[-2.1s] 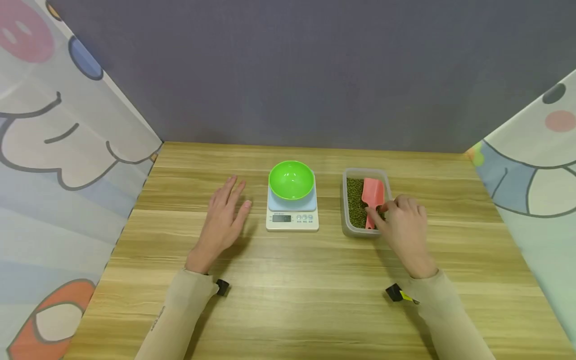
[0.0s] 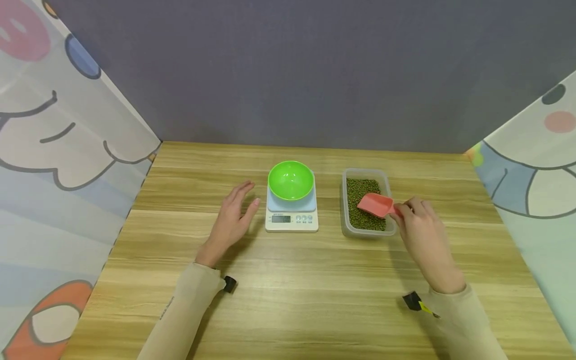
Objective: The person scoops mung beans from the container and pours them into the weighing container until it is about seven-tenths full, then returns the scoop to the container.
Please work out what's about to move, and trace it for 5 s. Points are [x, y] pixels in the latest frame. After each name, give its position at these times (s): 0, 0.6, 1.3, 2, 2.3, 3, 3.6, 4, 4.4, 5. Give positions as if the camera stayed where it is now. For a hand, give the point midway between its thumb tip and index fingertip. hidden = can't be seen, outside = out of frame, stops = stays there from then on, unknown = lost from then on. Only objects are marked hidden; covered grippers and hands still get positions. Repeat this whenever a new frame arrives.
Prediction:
pink plastic scoop: [380, 207] [372, 203] [371, 202] [374, 200] [374, 198] [357, 186] [332, 181] [324, 177] stops
left hand: [252, 193] [254, 194] [253, 192] [255, 193] [255, 192] [265, 186] [275, 180] stops
right hand: [399, 214] [385, 212] [380, 211] [387, 212] [388, 211] [372, 196] [345, 189] [338, 180] [334, 177] [334, 175]

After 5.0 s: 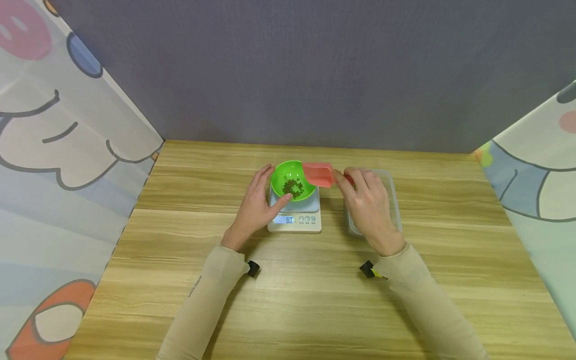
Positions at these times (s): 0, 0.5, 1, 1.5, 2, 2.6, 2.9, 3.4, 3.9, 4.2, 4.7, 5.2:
pink plastic scoop: [324, 175] [327, 176] [338, 182] [361, 185] [381, 196] [388, 204] [387, 212] [382, 211] [376, 207] [374, 206] stops
left hand: [281, 180] [280, 181] [276, 185] [265, 192] [257, 195] stops
right hand: [338, 176] [341, 178] [355, 183] [380, 193] [400, 205] [406, 214] [405, 221] [399, 221] [389, 214] stops

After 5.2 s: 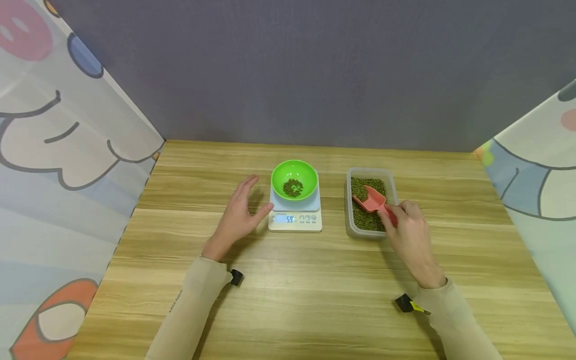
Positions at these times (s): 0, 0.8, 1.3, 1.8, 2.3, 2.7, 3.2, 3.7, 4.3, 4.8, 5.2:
pink plastic scoop: [375, 201] [379, 200] [380, 197] [381, 195] [370, 188] [348, 183] [329, 180] [323, 177] [322, 176] [323, 177] [328, 181]
right hand: [387, 213] [393, 211] [394, 211] [397, 208] [384, 199] [362, 193] [342, 187] [335, 181] [333, 180] [335, 181] [341, 185]

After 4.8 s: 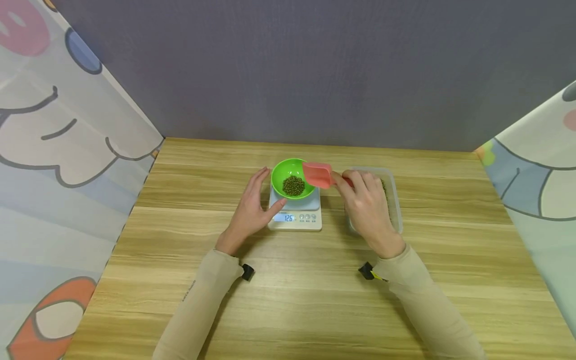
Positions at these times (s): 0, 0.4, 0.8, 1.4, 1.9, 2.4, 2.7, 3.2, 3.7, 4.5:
pink plastic scoop: [323, 176] [328, 179] [339, 185] [372, 188] [382, 194] [382, 198] [379, 199] [375, 196] stops
left hand: [275, 185] [273, 187] [268, 188] [262, 191] [259, 192] unknown
right hand: [335, 179] [341, 184] [355, 191] [389, 195] [399, 202] [399, 205] [396, 206] [387, 202] [383, 203] [383, 205]

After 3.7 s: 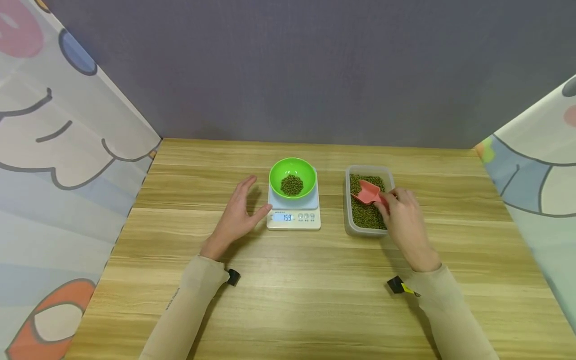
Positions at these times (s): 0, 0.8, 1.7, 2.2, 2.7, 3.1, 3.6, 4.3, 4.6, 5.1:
pink plastic scoop: [371, 194] [371, 194] [372, 193] [374, 192] [377, 189] [378, 188] [374, 185] [348, 182] [336, 178] [327, 176]
right hand: [382, 202] [382, 205] [386, 204] [387, 204] [390, 201] [393, 200] [387, 195] [361, 191] [349, 185] [340, 180]

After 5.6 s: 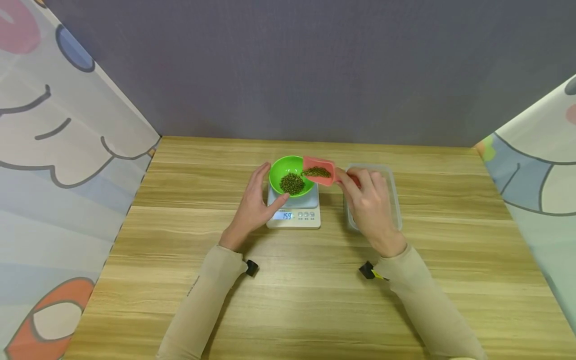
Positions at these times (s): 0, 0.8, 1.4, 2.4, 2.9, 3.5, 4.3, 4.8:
pink plastic scoop: [325, 173] [327, 172] [358, 180] [383, 197] [389, 205] [393, 206] [385, 209] [380, 209]
left hand: [276, 179] [276, 180] [272, 183] [258, 189] [256, 190] unknown
right hand: [338, 176] [341, 176] [376, 188] [403, 201] [409, 204] [418, 206] [399, 211] [394, 211]

